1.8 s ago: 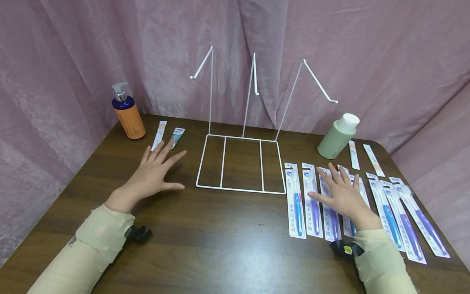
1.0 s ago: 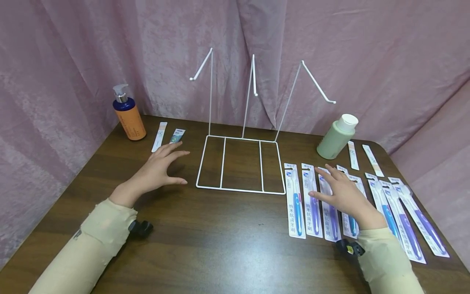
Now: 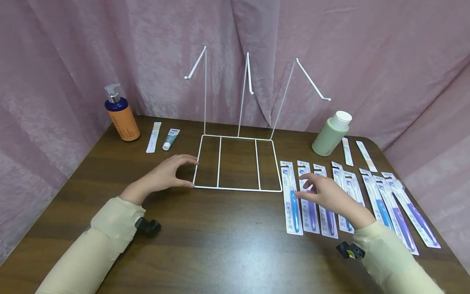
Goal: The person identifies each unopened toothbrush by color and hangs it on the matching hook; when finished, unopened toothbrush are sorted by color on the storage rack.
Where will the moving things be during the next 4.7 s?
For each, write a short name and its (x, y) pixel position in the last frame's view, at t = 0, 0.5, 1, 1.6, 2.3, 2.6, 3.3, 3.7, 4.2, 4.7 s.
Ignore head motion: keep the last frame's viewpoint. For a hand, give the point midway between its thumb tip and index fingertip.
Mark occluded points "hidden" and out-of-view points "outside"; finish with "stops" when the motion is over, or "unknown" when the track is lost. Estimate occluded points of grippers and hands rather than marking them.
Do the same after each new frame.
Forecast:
packaged blue toothbrush: (292, 198) (292, 198) (292, 198) (293, 197) (294, 198) (294, 197) (297, 195) (303, 189) (305, 184) (315, 175)
right hand: (294, 187) (289, 193) (287, 194) (290, 193) (291, 194) (291, 196) (296, 192) (301, 187) (304, 182) (315, 180)

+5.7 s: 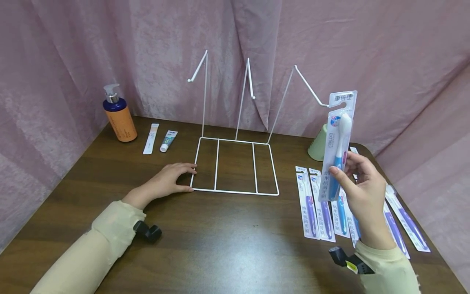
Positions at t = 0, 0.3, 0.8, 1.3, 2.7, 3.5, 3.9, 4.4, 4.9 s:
packaged blue toothbrush: (336, 149) (331, 147) (319, 144) (311, 135) (296, 111) (292, 105) (293, 104) (288, 102) (288, 102)
right hand: (333, 160) (329, 156) (318, 151) (308, 142) (293, 116) (287, 115) (287, 115) (287, 113) (294, 118)

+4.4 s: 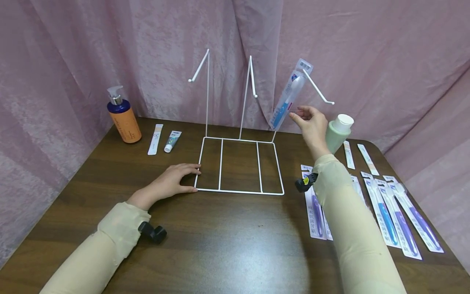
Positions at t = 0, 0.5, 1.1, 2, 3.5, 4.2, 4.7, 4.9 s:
right hand: (291, 112) (298, 116) (309, 128) (343, 155) (406, 200) (413, 209) (410, 214) (411, 215)

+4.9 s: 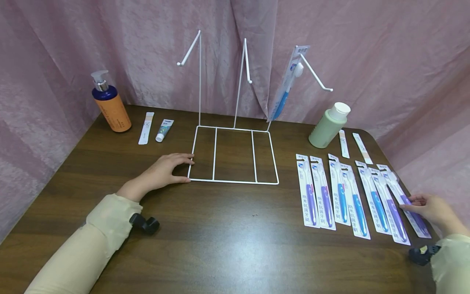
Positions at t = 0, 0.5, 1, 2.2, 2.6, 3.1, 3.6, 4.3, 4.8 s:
packaged purple toothbrush: (403, 201) (404, 201) (404, 201) (411, 185) (406, 169) (396, 155) (385, 140) (361, 128) (347, 133)

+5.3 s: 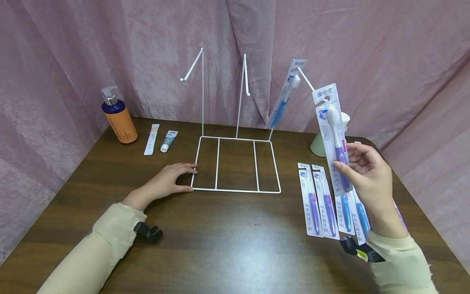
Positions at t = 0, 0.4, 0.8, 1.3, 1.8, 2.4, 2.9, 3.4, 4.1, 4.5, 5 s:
packaged purple toothbrush: (334, 142) (322, 141) (315, 136) (305, 127) (299, 117) (297, 109) (295, 104) (294, 104) (288, 100) stops
right hand: (335, 154) (324, 153) (314, 147) (302, 138) (296, 128) (294, 119) (293, 115) (290, 117) (292, 116) (301, 116) (317, 123)

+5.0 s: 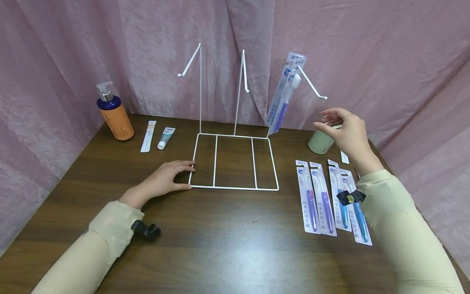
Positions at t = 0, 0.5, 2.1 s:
right hand: (315, 119) (341, 128) (402, 181)

